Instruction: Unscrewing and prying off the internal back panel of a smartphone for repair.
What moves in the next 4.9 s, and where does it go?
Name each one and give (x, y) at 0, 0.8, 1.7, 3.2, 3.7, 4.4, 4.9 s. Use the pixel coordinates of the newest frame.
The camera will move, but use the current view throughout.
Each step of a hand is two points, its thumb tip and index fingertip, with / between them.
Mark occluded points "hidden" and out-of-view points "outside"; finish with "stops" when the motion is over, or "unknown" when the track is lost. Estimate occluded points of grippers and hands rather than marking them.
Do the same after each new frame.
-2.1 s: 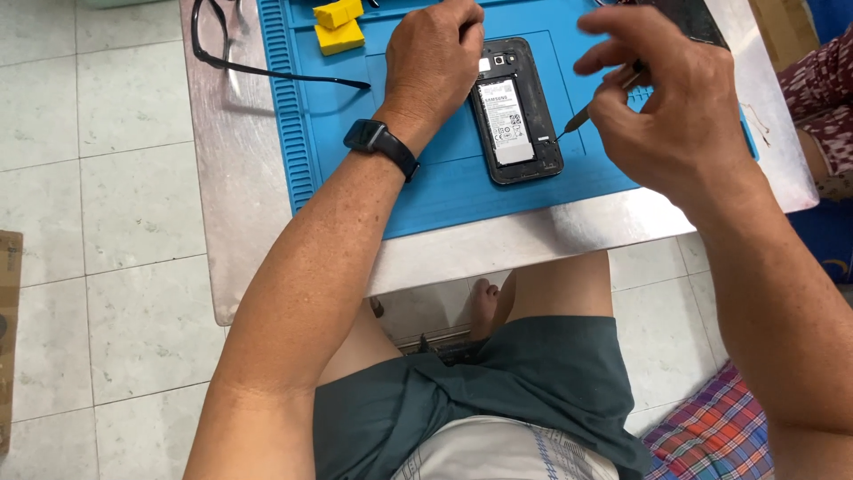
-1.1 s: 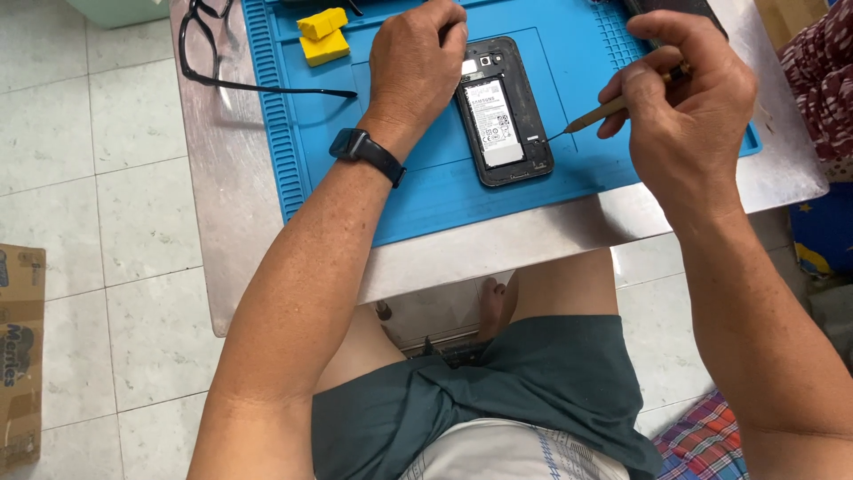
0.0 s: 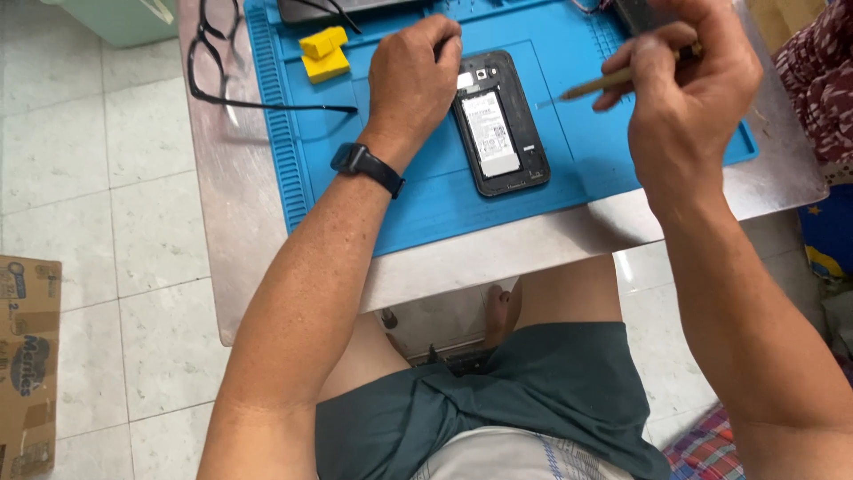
gold precision screwdriver: (626, 75) outside outside (557, 10) (557, 53) (592, 71) (579, 138)
left hand: (455, 38)/(461, 48) (446, 44)/(449, 27) (468, 3)/(462, 2) (428, 84)/(426, 84) (441, 83)/(450, 35) (447, 82)/(460, 28) (465, 59)/(463, 21)
right hand: (648, 38)/outside outside outside outside outside outside (552, 198)/(572, 122)

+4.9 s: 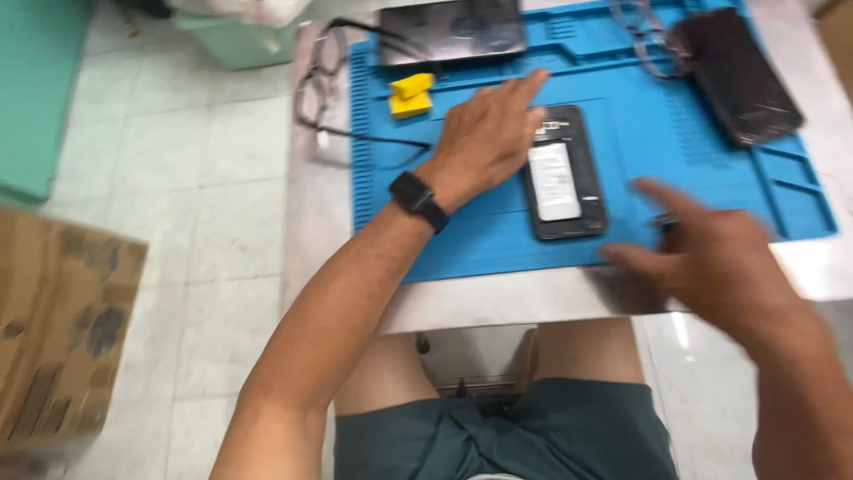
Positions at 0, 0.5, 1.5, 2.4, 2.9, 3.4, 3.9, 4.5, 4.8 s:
black smartphone with exposed white battery: (565, 173) (564, 181) (551, 180) (544, 149) (532, 147) (532, 150) (531, 156) stops
gold precision screwdriver: (646, 196) (629, 248) hidden (655, 226) (703, 219) (684, 202) (684, 209) (633, 230) (632, 232)
left hand: (541, 111)/(543, 77) (555, 106)/(521, 129) (547, 93)/(542, 94) (504, 64)/(587, 111) (497, 69)/(564, 97) (499, 73)/(563, 97) (499, 77)/(566, 106) (503, 80)/(558, 107) (506, 82)/(562, 110)
right hand: (612, 251)/(640, 180) (587, 249)/(609, 217) (570, 251)/(598, 224) (610, 228)/(602, 203) (789, 164)/(666, 207) (731, 168)/(656, 183) (664, 189)/(649, 182) (606, 214)/(606, 212) (601, 214)/(604, 213)

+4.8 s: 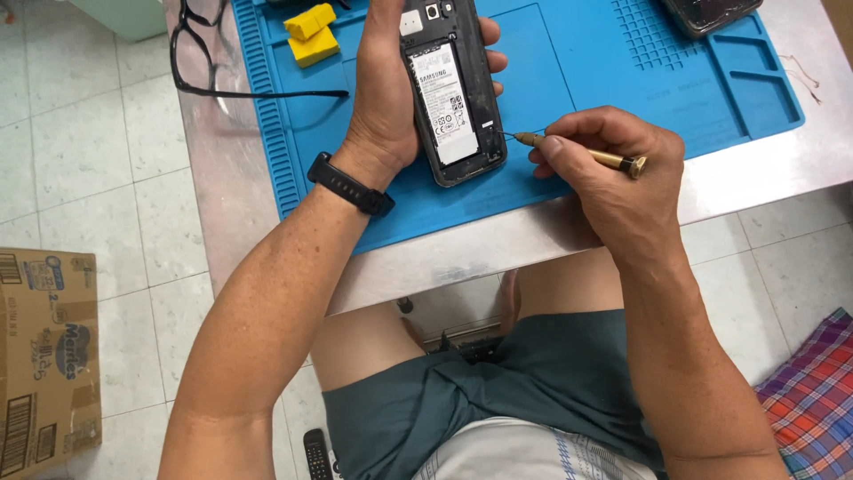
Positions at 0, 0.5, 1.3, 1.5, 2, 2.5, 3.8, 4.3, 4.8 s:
gold precision screwdriver: (578, 152) (576, 154) (574, 161) (578, 156) (580, 156) (581, 152) (595, 147) (596, 150) (602, 147)
right hand: (542, 137)/(546, 135) (545, 138)/(542, 142) (546, 137)/(541, 150) (548, 134)/(545, 142) (550, 132)/(547, 143) (555, 129)/(547, 146) (575, 119)/(561, 143) (575, 122)/(565, 145) (586, 117)/(573, 141)

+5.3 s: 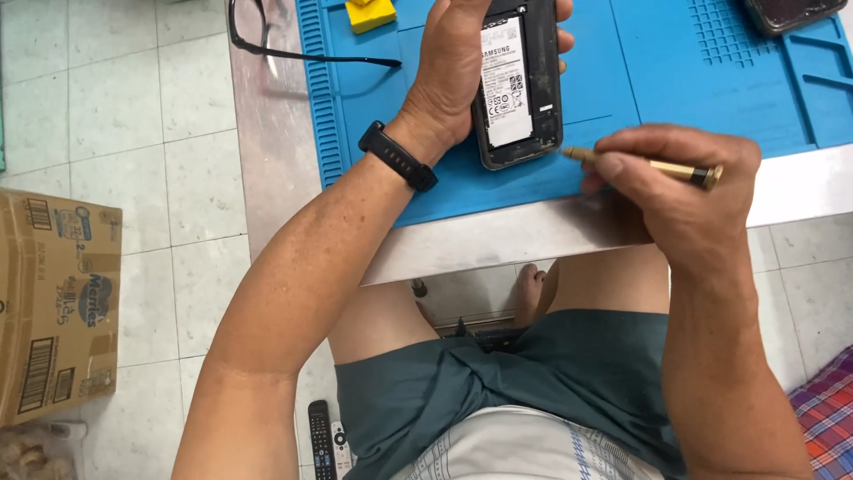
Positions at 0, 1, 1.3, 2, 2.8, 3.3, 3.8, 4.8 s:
gold precision screwdriver: (637, 164) (606, 166) (606, 167) (622, 153) (636, 140) (637, 138) (643, 138) (633, 156)
right hand: (592, 153)/(597, 149) (571, 173)/(577, 149) (570, 173)/(576, 151) (585, 155)/(598, 133) (598, 142)/(604, 113) (604, 137)/(606, 106) (605, 141)/(613, 112) (601, 146)/(600, 140)

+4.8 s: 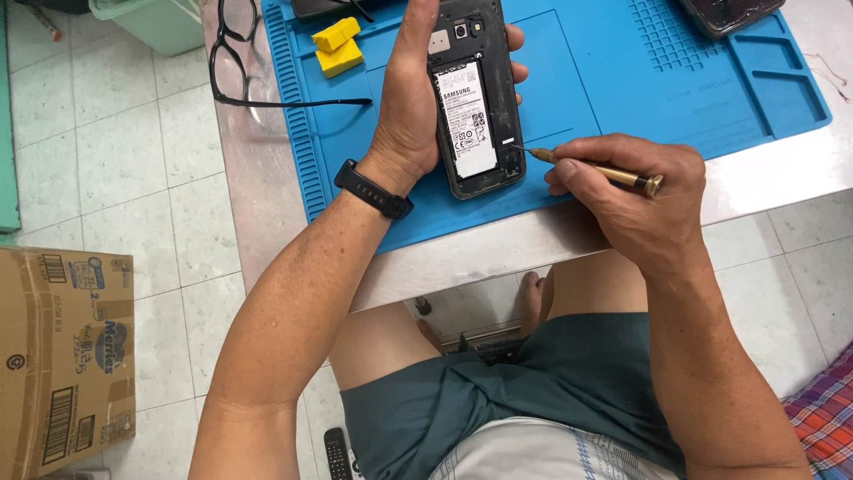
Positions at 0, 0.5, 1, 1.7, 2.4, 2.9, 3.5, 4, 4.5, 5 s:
black smartphone with exposed white battery: (475, 97) (477, 99) (480, 96) (454, 73) (461, 98) stops
gold precision screwdriver: (590, 168) (601, 165) (679, 31) outside outside outside outside outside outside outside
left hand: outside/(502, 20) outside/(506, 26) outside outside outside outside outside outside outside outside
right hand: (559, 161)/(559, 156) (566, 155)/(560, 144) (634, 26)/(634, 6) outside outside outside outside outside outside outside

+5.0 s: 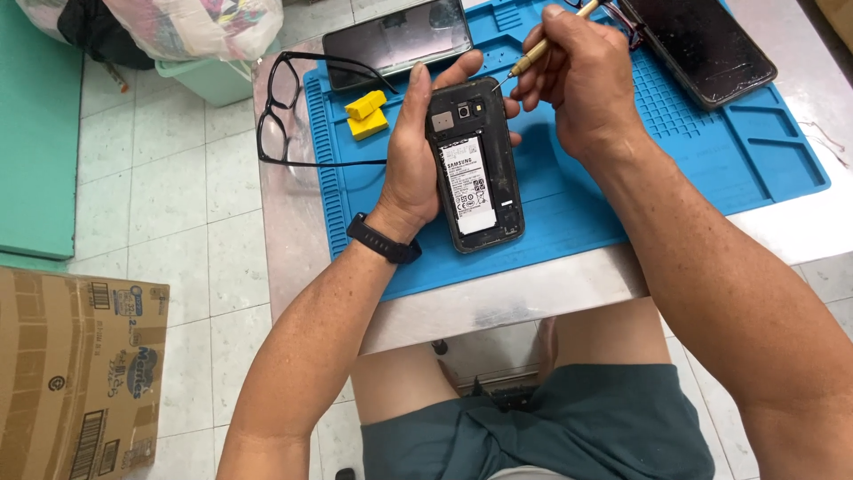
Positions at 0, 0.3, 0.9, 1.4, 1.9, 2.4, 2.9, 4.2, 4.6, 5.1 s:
black smartphone with exposed white battery: (475, 165) (473, 166) (482, 172) (497, 176) (506, 190) stops
gold precision screwdriver: (548, 43) (549, 43) (548, 47) (543, 42) (551, 45) (535, 66) (523, 77) (503, 87) (513, 87) (531, 88)
left hand: (417, 75)/(483, 57) (416, 72)/(485, 59) (430, 76)/(486, 81) (457, 110)/(476, 100) (465, 121)/(469, 105) (449, 126)/(448, 157) (445, 130)/(463, 141) (455, 140)/(467, 128) (453, 140)/(464, 125) (479, 158)/(473, 119)
right hand: (549, 13)/(523, 53) (551, 11)/(525, 51) (551, 12)/(524, 54) (601, 15)/(571, 37) (593, 17)/(555, 46) (568, 34)/(546, 59) (556, 36)/(528, 74) (486, 66)/(499, 105) (517, 56)/(511, 81) (531, 43)/(527, 83)

